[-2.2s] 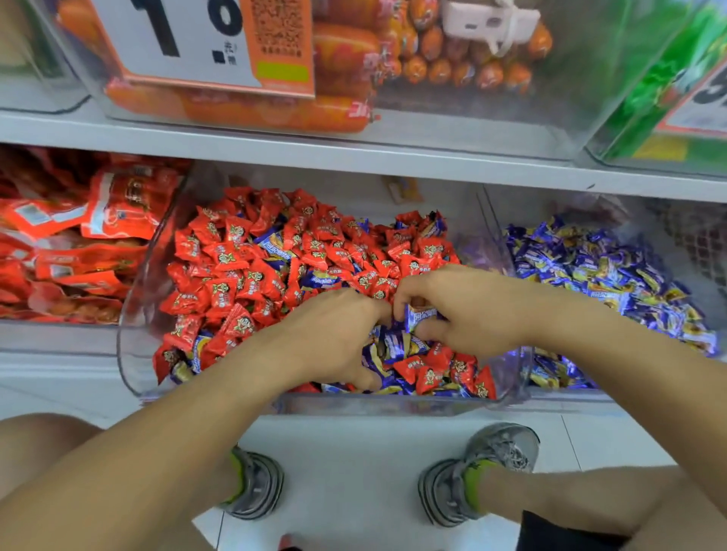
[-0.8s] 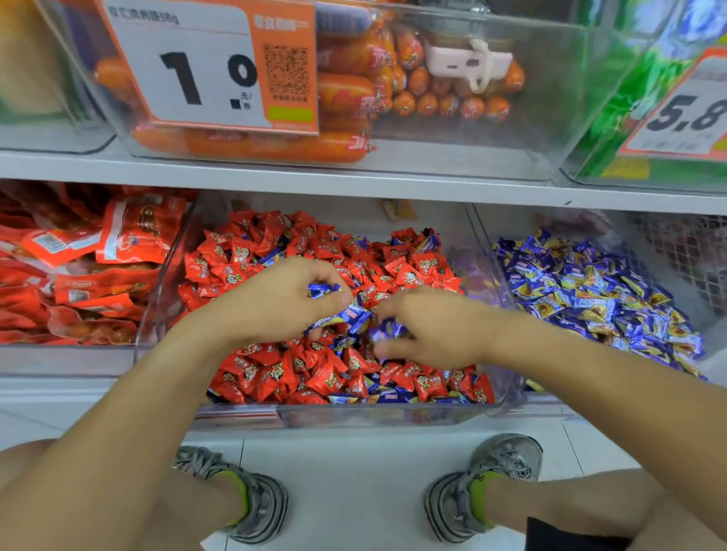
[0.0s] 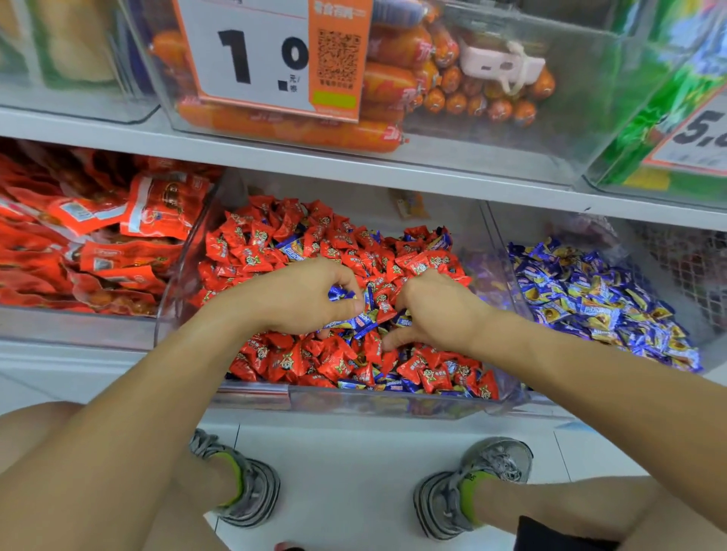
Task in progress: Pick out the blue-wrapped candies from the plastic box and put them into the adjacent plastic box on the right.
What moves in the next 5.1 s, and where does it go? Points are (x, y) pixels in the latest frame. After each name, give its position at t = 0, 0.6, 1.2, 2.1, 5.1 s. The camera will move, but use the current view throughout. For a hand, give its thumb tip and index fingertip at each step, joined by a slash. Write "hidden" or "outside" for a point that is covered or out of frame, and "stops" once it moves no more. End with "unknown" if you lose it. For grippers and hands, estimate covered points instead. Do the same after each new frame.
handful of blue-wrapped candies: (341, 293) (335, 291) (334, 294) (449, 278) hidden
handful of blue-wrapped candies: (402, 318) (416, 310) (403, 322) (515, 274) hidden
left hand: (368, 303)/(363, 308) (361, 298)/(358, 303) (360, 304)/(356, 307) (482, 265)/(464, 256) (388, 325)/(394, 326)
right hand: (378, 353)/(424, 321) (401, 328)/(392, 319) (387, 341)/(387, 321) (479, 273)/(479, 266) (394, 327)/(398, 323)

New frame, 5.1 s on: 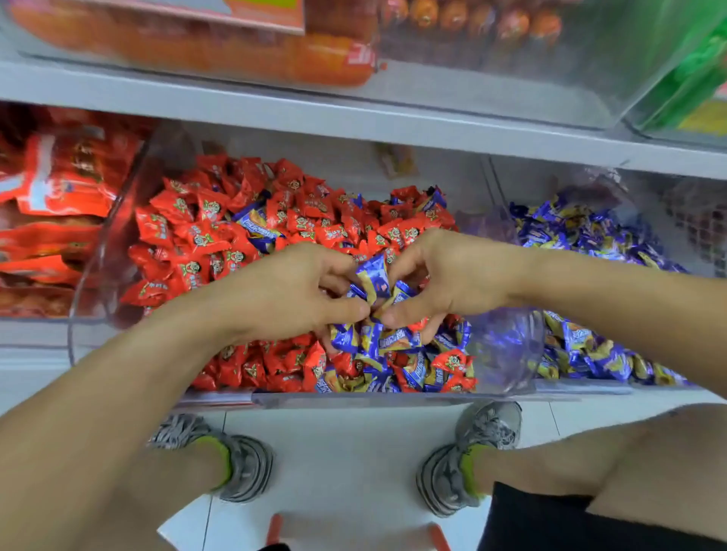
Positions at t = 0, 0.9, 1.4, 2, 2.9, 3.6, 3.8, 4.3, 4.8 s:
handful of blue-wrapped candies: (350, 298) (321, 272) (345, 281) (316, 270) (576, 228) hidden hidden hidden hidden
handful of blue-wrapped candies: (383, 284) (399, 246) (415, 274) (407, 337) (668, 267) hidden hidden hidden hidden
left hand: (372, 313)/(378, 318) (337, 246)/(336, 272) (389, 294)/(363, 280) (345, 272)/(346, 283) (596, 234)/(604, 224) (385, 380)/(365, 311) (334, 351)/(344, 302) (348, 346)/(346, 280) (344, 309)/(359, 276)
right hand: (378, 316)/(383, 311) (381, 258)/(388, 234) (411, 245)/(406, 238) (390, 362)/(383, 345) (630, 288)/(649, 275) (474, 330)/(458, 298) (404, 342)/(395, 288) (382, 381)/(366, 314) (405, 298)/(400, 296)

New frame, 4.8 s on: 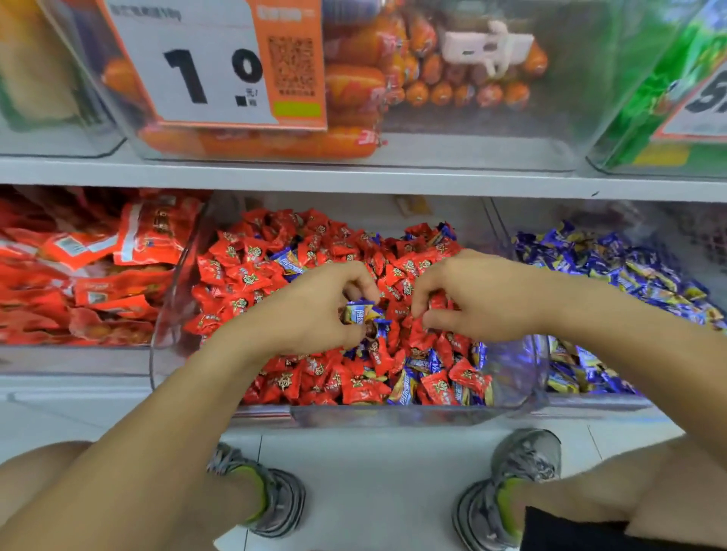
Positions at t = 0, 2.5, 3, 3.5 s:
handful of blue-wrapped candies: (360, 312) (397, 349) (418, 344) (438, 365)
handful of blue-wrapped candies: hidden hidden (467, 313) (519, 281)
left hand: (365, 333)/(378, 303) (416, 365)/(408, 344) (441, 359)/(432, 353) (450, 384)/(447, 357)

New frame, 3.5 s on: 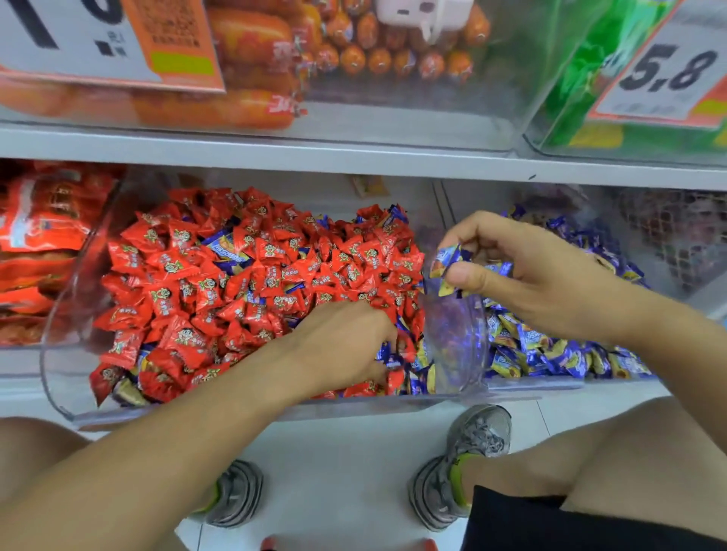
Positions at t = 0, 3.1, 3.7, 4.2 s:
handful of blue-wrapped candies: hidden (347, 313) (326, 257) (369, 263)
left hand: (394, 372)/(394, 344) (337, 317)/(343, 297) (292, 296)/(285, 284) (308, 319)/(321, 296)
right hand: (450, 271)/(441, 260) (324, 345)/(327, 337) (316, 278)/(301, 235) (363, 282)/(342, 248)

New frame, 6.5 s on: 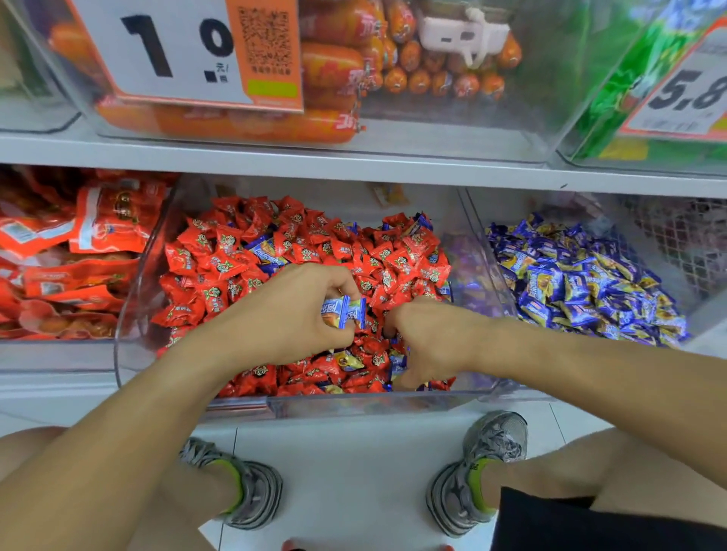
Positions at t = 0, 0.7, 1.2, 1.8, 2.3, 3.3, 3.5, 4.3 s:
handful of blue-wrapped candies: (414, 311) (399, 301) (424, 287) (641, 264) hidden hidden hidden hidden
handful of blue-wrapped candies: (342, 311) (337, 293) (372, 276) (588, 264) hidden hidden hidden hidden
left hand: (355, 328)/(360, 310) (364, 304)/(356, 298) (389, 278)/(401, 283) (597, 303)/(611, 226) (373, 357)/(363, 338) (344, 318)/(321, 291) (344, 301)/(327, 255) (380, 303)/(367, 285)
right hand: (393, 386)/(403, 343) (387, 302)/(394, 301) (412, 281)/(402, 249) (613, 273)/(628, 215) (507, 301)/(482, 272) (342, 248)/(347, 224) (341, 263)/(340, 234) (418, 260)/(382, 233)

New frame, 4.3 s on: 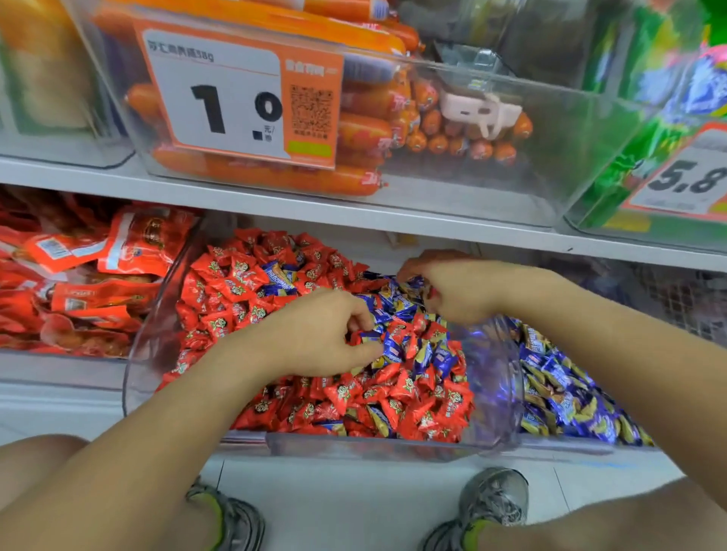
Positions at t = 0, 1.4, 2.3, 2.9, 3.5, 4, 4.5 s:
handful of blue-wrapped candies: hidden (327, 353) (346, 346) (308, 311) (318, 367) (292, 294) (310, 295)
handful of blue-wrapped candies: hidden (377, 358) (394, 359) (407, 340) (399, 310) (353, 316) (397, 292)
left hand: (386, 345)/(374, 325) (332, 376)/(332, 337) (381, 375)/(379, 316) (332, 317)/(328, 307) (356, 390)/(361, 360) (317, 288)/(311, 303) (332, 284)/(329, 303)
right hand: (426, 304)/(393, 275) (383, 362)/(356, 327) (372, 370)/(367, 349) (402, 327)/(381, 319) (384, 313)/(387, 313) (341, 342)/(333, 297) (383, 294)/(393, 306)

